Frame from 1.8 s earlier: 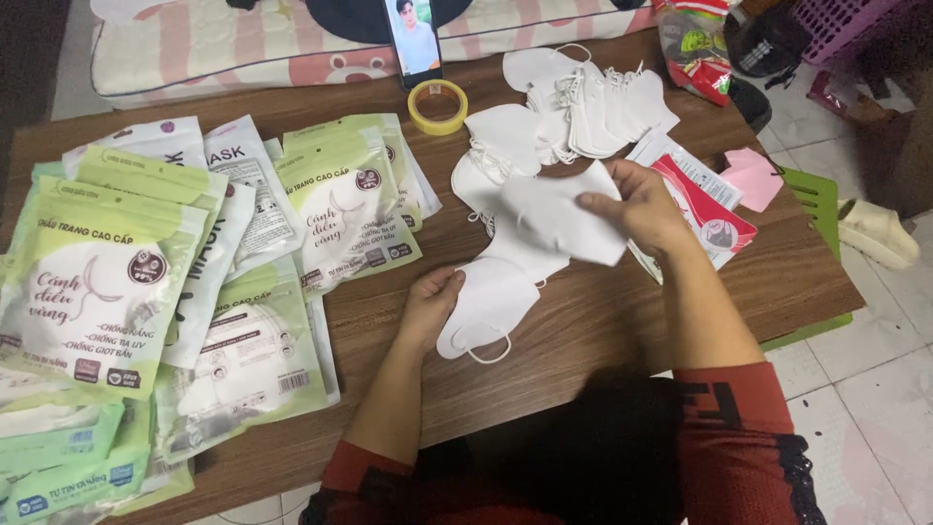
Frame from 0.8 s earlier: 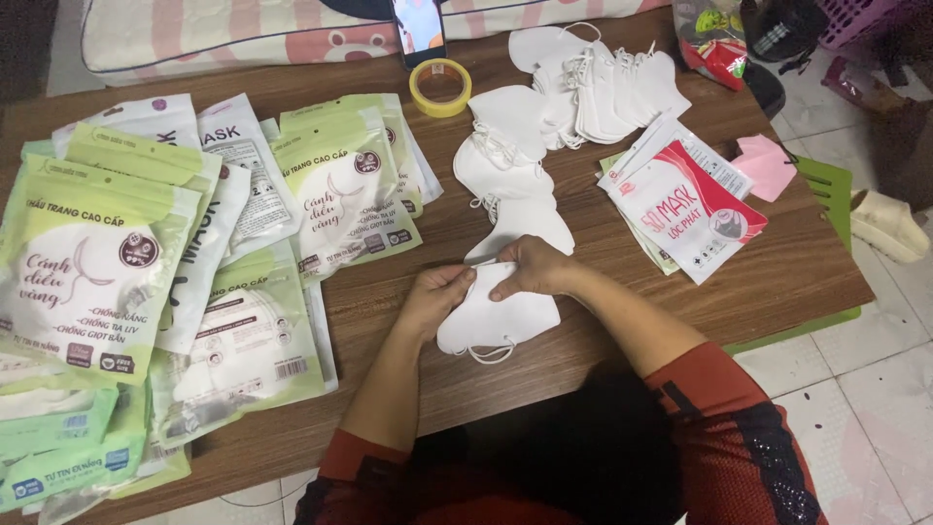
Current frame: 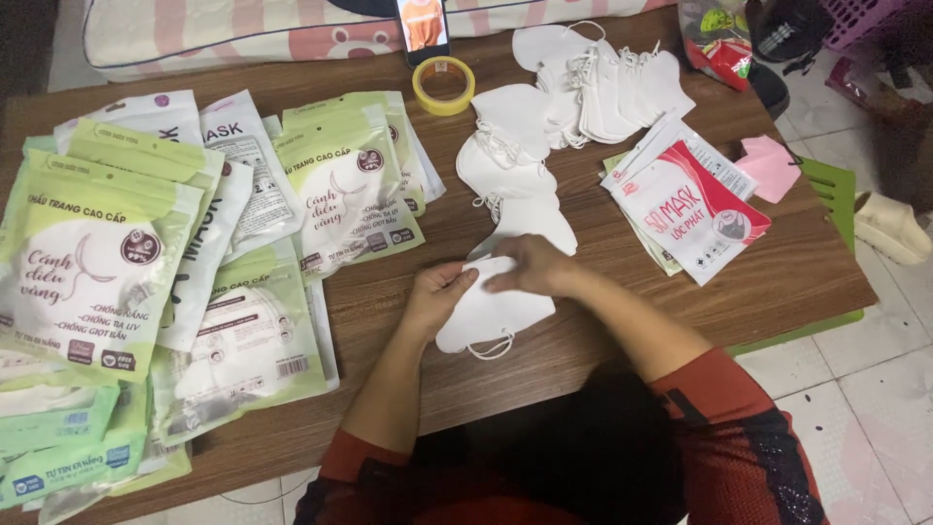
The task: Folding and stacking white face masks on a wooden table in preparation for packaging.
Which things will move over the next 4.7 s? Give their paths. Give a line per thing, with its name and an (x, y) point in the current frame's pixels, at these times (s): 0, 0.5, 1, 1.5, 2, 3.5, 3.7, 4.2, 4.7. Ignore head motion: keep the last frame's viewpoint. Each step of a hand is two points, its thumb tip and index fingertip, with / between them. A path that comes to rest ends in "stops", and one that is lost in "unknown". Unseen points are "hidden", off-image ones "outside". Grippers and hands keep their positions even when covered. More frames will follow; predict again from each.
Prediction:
white folded face mask: (528, 225) (528, 225) (518, 239) (535, 238) (545, 242) (550, 230) (501, 292) (476, 301) (474, 302)
white folded face mask: hidden hidden hidden hidden hidden hidden (565, 221) (565, 221) (551, 234)
left hand: (478, 270)/(480, 266) (475, 271)/(479, 267) (478, 282)/(482, 279) (476, 283)/(478, 281) (474, 278)/(475, 275) (462, 262)/(468, 260) stops
right hand: (485, 289)/(491, 266) (502, 269)/(509, 262) (544, 235)/(557, 204) (568, 220)/(568, 204) (552, 236)/(566, 202) (561, 203)/(569, 194) (513, 253)/(513, 247) (488, 273)/(497, 269) (562, 222)/(580, 197)

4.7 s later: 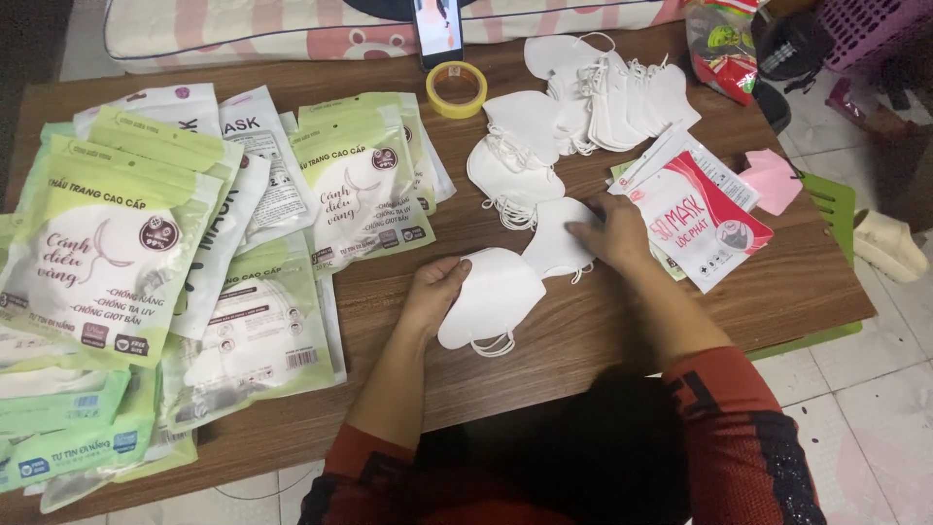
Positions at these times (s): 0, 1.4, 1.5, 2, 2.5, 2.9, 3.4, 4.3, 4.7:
white folded face mask: (560, 238) (495, 282) (493, 280) (488, 279) stops
small bunch of white face masks: (522, 124) (522, 124) (522, 124) (522, 124) (519, 112) (545, 127) (540, 202) (556, 193) (556, 193)
right hand: (570, 227)/(587, 203) (508, 259)/(518, 254) (503, 261)/(515, 257) (524, 179)/(528, 161) (530, 149)/(530, 128) (571, 163)/(577, 154) (568, 202)/(566, 187) (556, 207)/(570, 171) (576, 198)/(583, 180)

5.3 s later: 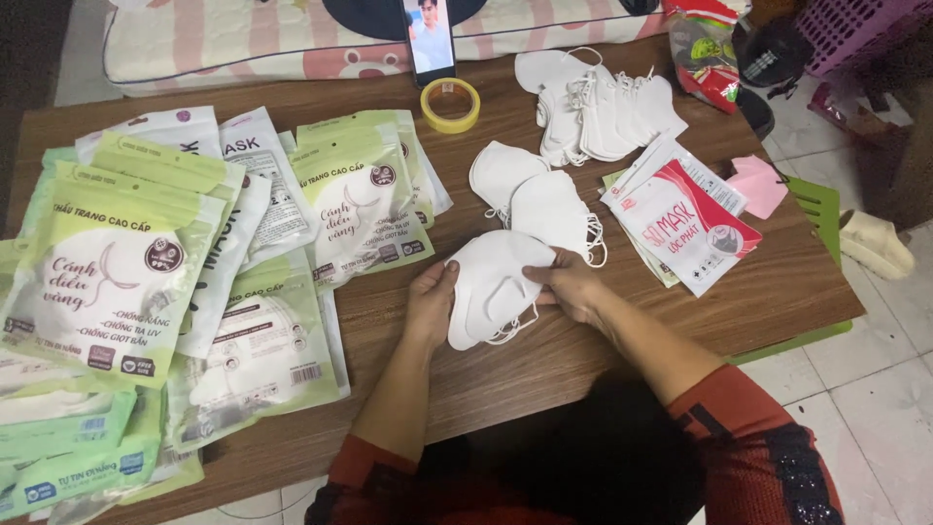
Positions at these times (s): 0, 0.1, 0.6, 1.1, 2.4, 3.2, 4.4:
white folded face mask: (551, 213) (551, 213) (551, 213) (554, 217) (513, 298) (497, 302) (493, 299)
left hand: (457, 263)/(463, 256) (458, 263)/(464, 257) (460, 267)/(464, 260) (460, 267)/(465, 260) (472, 272)/(480, 263) (472, 274)/(479, 268) (477, 283)/(480, 270)
right hand: (517, 270)/(521, 256) (512, 274)/(517, 261) (527, 248)/(532, 248) (558, 235)/(557, 221) (521, 260)/(525, 258) (500, 273)/(518, 240) (561, 241)/(561, 232)

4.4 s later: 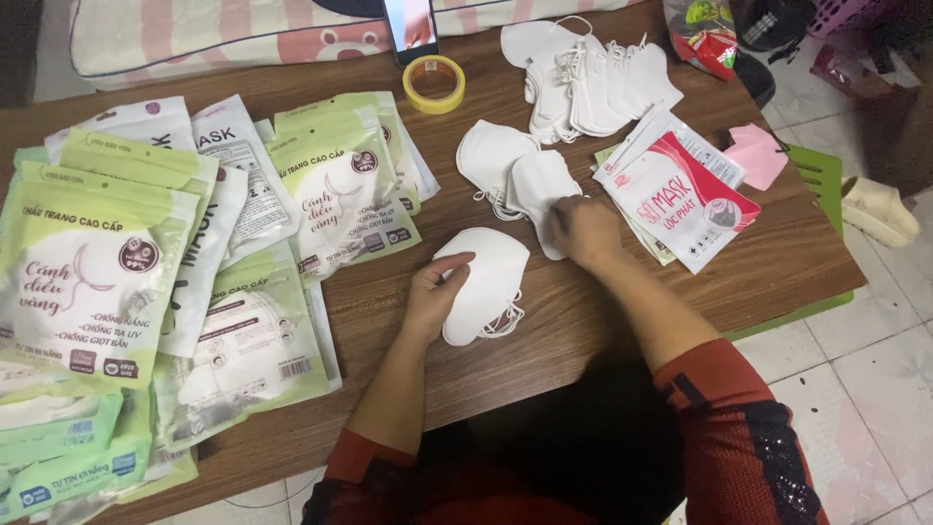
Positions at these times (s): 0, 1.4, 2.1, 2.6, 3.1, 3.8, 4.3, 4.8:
white folded face mask: (545, 195) (486, 286) (489, 287) (484, 287) (486, 286) hidden hidden hidden
white folded face mask: hidden (541, 182) (542, 196) (529, 221) (531, 225) (506, 264) (491, 280) (486, 281)
left hand: (467, 267)/(470, 254) (466, 256)/(470, 270) (464, 258)/(468, 264) (461, 258)/(464, 261) (462, 258)/(467, 260) (456, 251)/(465, 254) stops
right hand: (551, 220)/(552, 211) (516, 223)/(523, 218) (550, 212)/(551, 204) (527, 228)/(532, 185) (529, 212)/(533, 183) (528, 229)/(537, 230) (510, 247)/(518, 250) (532, 228)/(542, 208)

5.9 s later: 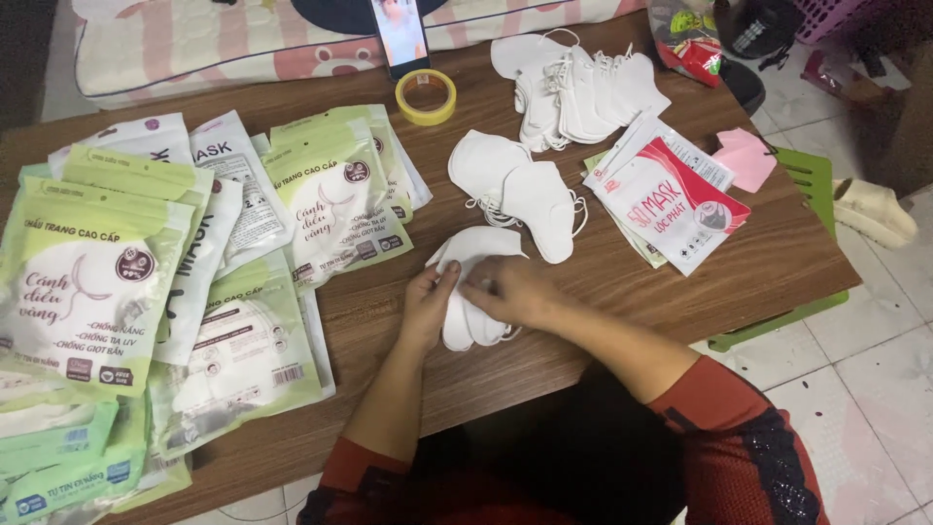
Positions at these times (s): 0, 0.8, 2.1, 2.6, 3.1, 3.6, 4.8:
small bunch of white face masks: (538, 203) (538, 203) (538, 203) (532, 196) (543, 192) (532, 240) (517, 223)
white folded face mask: (538, 203) (538, 203) (538, 203) (532, 195) (543, 191) (531, 240) (496, 277)
left hand: (457, 265)/(463, 260) (453, 263)/(460, 267) (451, 263)/(457, 264) (452, 263)/(456, 263) (451, 263)/(458, 264) (452, 263)/(459, 265) (442, 283)/(456, 285)
right hand: (465, 293)/(471, 287) (499, 248)/(500, 246) (528, 232)/(539, 216) (528, 216)/(540, 206) (539, 217)/(544, 210) (539, 231)/(540, 205) (526, 241)/(528, 234)

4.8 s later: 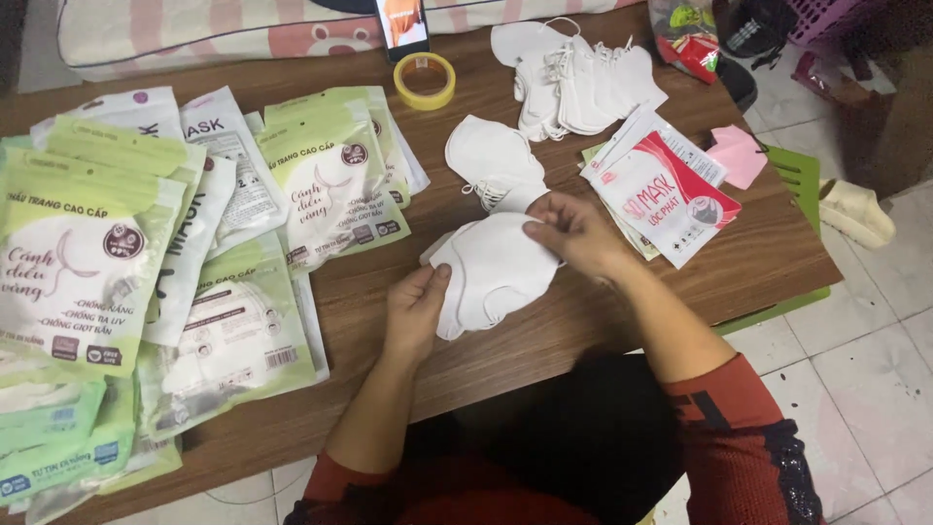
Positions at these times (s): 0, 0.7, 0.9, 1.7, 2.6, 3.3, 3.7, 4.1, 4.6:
white folded face mask: (500, 264) (482, 278) (480, 278) (468, 285) hidden hidden hidden hidden hidden
white folded face mask: (522, 203) (522, 203) (522, 203) (526, 232) (488, 264) (472, 281) (470, 284) (468, 285) (454, 297)
white folded face mask: hidden hidden hidden hidden (532, 203) (532, 203) (521, 229) (525, 231) (505, 247)
left hand: (441, 270)/(454, 273) (448, 277)/(459, 275) (449, 270)/(458, 263) (436, 271)/(444, 263) (425, 263)/(437, 259) (432, 267)/(442, 258) (426, 269)/(438, 260) stops
right hand: (528, 230)/(529, 223) (500, 241)/(500, 236) (499, 247)/(498, 238) (532, 236)/(552, 185) (520, 232)/(519, 228) (495, 249)/(495, 248) (528, 220)/(538, 190) (548, 209)/(549, 194) (528, 216)/(527, 209)

